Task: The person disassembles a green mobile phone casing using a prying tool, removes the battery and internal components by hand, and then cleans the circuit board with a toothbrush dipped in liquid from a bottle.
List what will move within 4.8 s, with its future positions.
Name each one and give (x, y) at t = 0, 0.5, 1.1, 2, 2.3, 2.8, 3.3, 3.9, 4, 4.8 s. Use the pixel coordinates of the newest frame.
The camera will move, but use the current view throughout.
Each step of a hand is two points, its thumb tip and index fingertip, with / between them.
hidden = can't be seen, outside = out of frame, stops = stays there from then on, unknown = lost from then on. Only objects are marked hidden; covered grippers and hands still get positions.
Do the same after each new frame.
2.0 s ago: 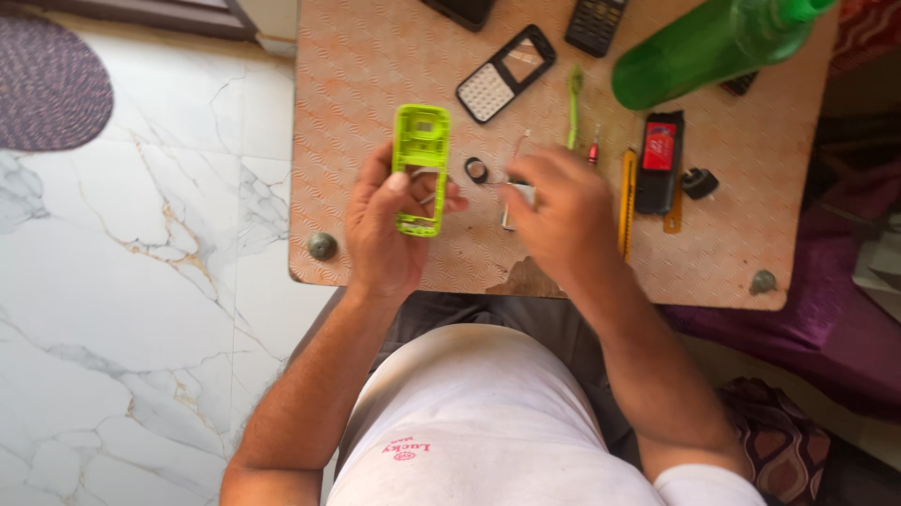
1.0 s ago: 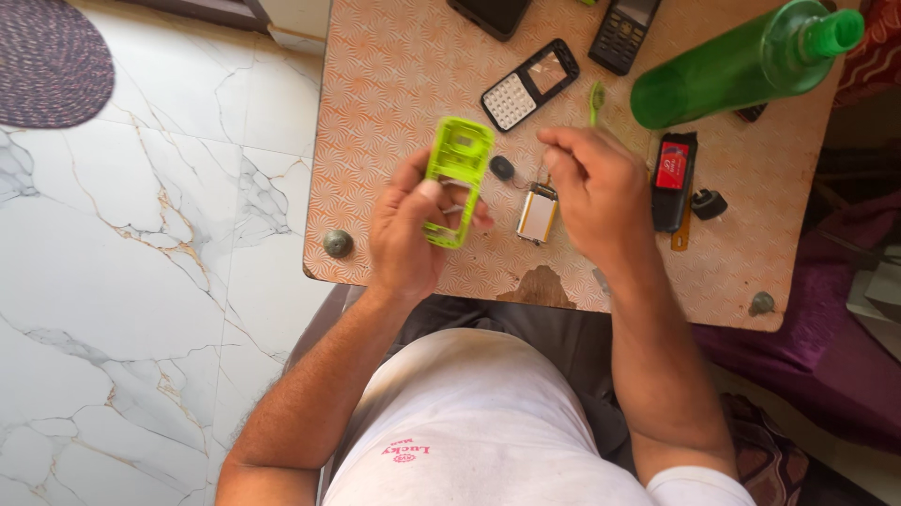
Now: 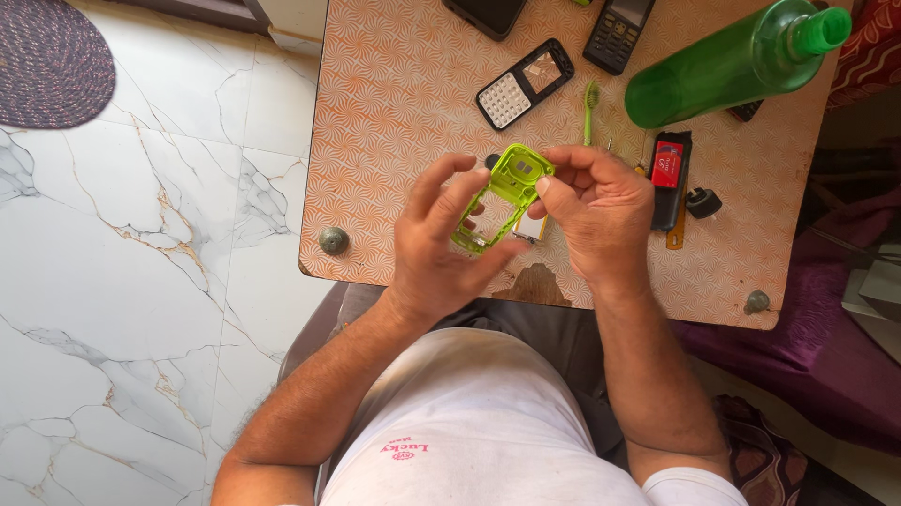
lime green phone casing: (503, 198) (497, 212) (506, 218) (507, 218) (509, 203) (524, 220) (519, 221) (525, 220) (525, 215) (528, 207)
left hand: (518, 245)/(478, 176) (470, 204)/(518, 199) (481, 212)/(516, 215) (476, 199)/(520, 214) (501, 225)/(523, 190) (516, 247)/(497, 182) (497, 227)/(508, 193) (483, 223)/(505, 200) stops
right hand: (542, 180)/(545, 153) (540, 205)/(543, 163) (529, 204)/(546, 169) (550, 202)/(547, 179) (553, 215)/(560, 172) (557, 216)/(561, 173) (550, 213)/(553, 174) (563, 208)/(563, 171) (565, 203)/(567, 165) (566, 197)/(573, 162)

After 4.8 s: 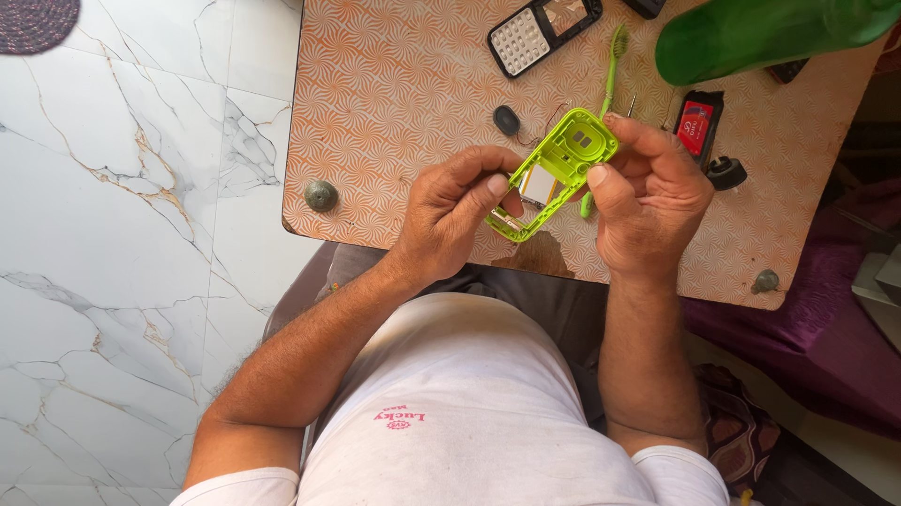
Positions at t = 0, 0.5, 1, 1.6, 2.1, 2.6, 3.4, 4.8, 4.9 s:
lime green phone casing: (552, 173) (544, 187) (534, 178) (521, 187) (451, 112) (445, 94) (449, 109) (449, 100) (449, 100)
phone circuit board with attached display and speaker: (541, 183) (541, 183) (541, 183) (541, 183) (541, 183) (541, 183) (553, 184) (575, 185) (567, 187)
left hand: (504, 181)/(522, 168) (514, 183)/(529, 181) (538, 215)/(512, 129) (515, 221)/(548, 211) (491, 162)/(459, 116) (436, 114)/(429, 57) (487, 148)/(468, 80) (537, 195)/(538, 180) (542, 187)/(542, 177)
right hand: (597, 165)/(611, 124) (586, 180)/(599, 142) (575, 180)/(587, 150) (568, 174)/(572, 144) (581, 161)/(599, 139) (555, 151)/(564, 136) (524, 191)/(567, 173) (606, 184)/(571, 159) (593, 194)/(562, 165)

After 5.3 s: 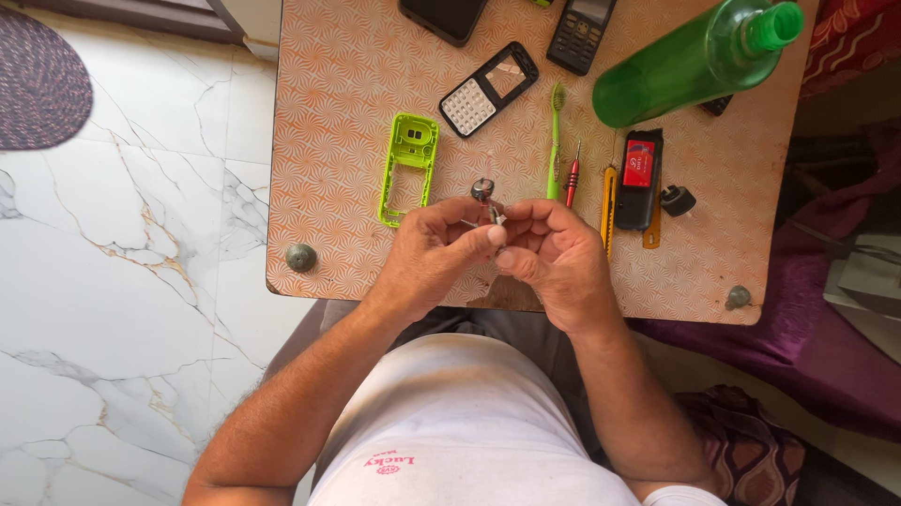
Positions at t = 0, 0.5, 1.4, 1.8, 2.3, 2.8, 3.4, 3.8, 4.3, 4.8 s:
phone circuit board with attached display and speaker: (496, 225) (498, 233) (501, 243) (502, 236) (501, 205) (492, 206) (485, 220) (484, 222) (494, 221) (494, 221)
left hand: (498, 232)/(501, 220) (490, 229)/(503, 216) (488, 216)/(505, 233) (488, 217)/(505, 238) (506, 211)/(492, 216) (509, 231)/(467, 203) (472, 184)/(477, 170) (490, 179)/(490, 171) (427, 198)/(449, 162) (447, 256)/(451, 231)
right hand: (505, 254)/(507, 214) (496, 273)/(508, 217) (505, 274)/(519, 222) (541, 218)/(540, 183) (528, 177)/(510, 161) (500, 182)/(501, 146) (486, 208)/(510, 144) (492, 215)/(517, 143) (504, 222)/(529, 163) (491, 247)/(504, 221)

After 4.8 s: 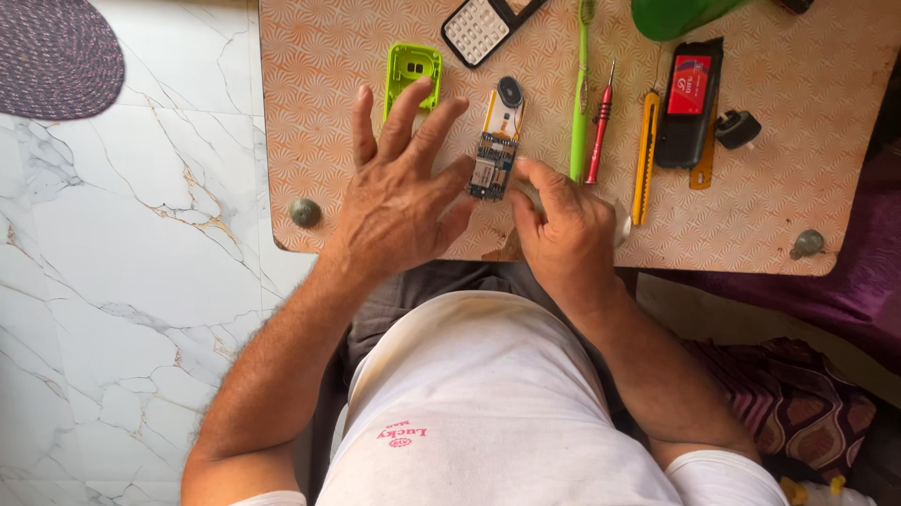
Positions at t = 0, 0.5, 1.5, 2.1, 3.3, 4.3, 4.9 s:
left hand: (464, 202)/(466, 175) (467, 202)/(463, 179) (443, 167)/(427, 110) (491, 167)/(456, 133) (490, 183)/(475, 152) (428, 155)/(427, 130) (486, 240)/(493, 209)
right hand: (511, 190)/(522, 159) (518, 192)/(529, 178) (540, 225)/(551, 219) (552, 220)/(572, 208) (607, 118)/(635, 111) (609, 125)/(631, 138) (537, 224)/(533, 198)

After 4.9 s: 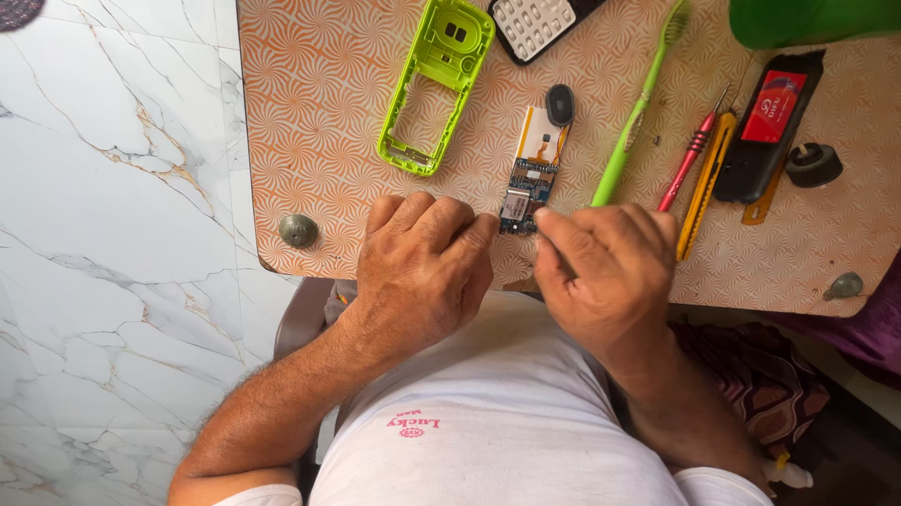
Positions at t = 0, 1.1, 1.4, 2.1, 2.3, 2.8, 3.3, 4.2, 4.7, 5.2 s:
left hand: (482, 250)/(494, 219) (476, 238)/(481, 189) (492, 238)/(488, 183) (503, 228)/(508, 188) (510, 212)/(499, 182) (504, 204)/(499, 174) (502, 201)/(510, 179) (488, 220)/(507, 186) (493, 197)/(505, 179) (522, 215)/(522, 173)
right hand: (542, 235)/(543, 211) (538, 215)/(552, 185) (537, 215)/(543, 178) (537, 220)/(551, 174) (539, 221)/(552, 176) (545, 234)/(559, 215) (536, 238)/(550, 217) (535, 238)/(549, 218) (535, 232)/(539, 217) (545, 234)/(555, 220)

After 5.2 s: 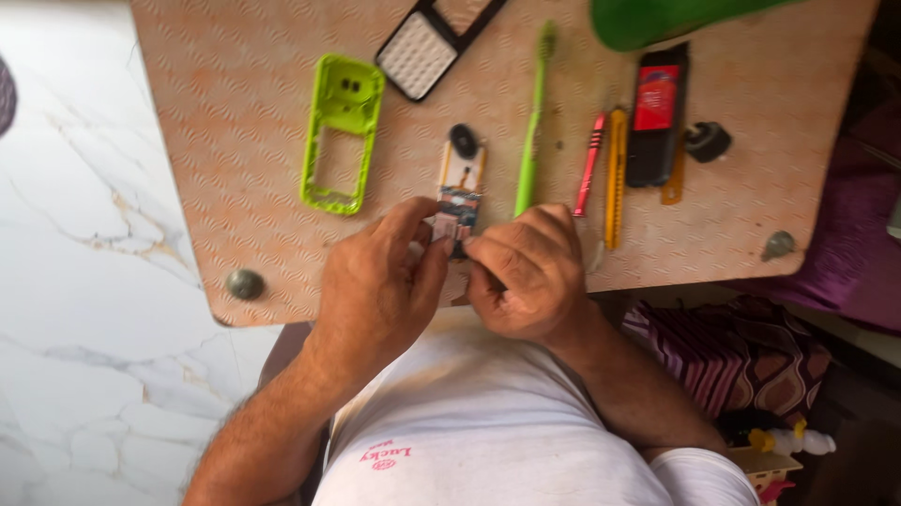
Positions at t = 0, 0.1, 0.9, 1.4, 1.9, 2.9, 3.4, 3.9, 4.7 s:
green toothbrush: (534, 125) (534, 125) (558, 139) outside outside outside outside outside outside
green plastic bottle: (676, 17) (676, 17) (676, 17) (676, 17) outside (748, 59) (765, 63) (759, 63) outside
left hand: (445, 244)/(436, 207) (453, 245)/(439, 206) (452, 235)/(435, 204) (693, 56)/outside (731, 31)/outside (733, 129)/outside (735, 145)/outside (737, 133)/outside (699, 41)/outside
right hand: (476, 257)/(475, 244) (487, 259)/(484, 249) (561, 206)/(554, 197) outside outside outside outside outside outside

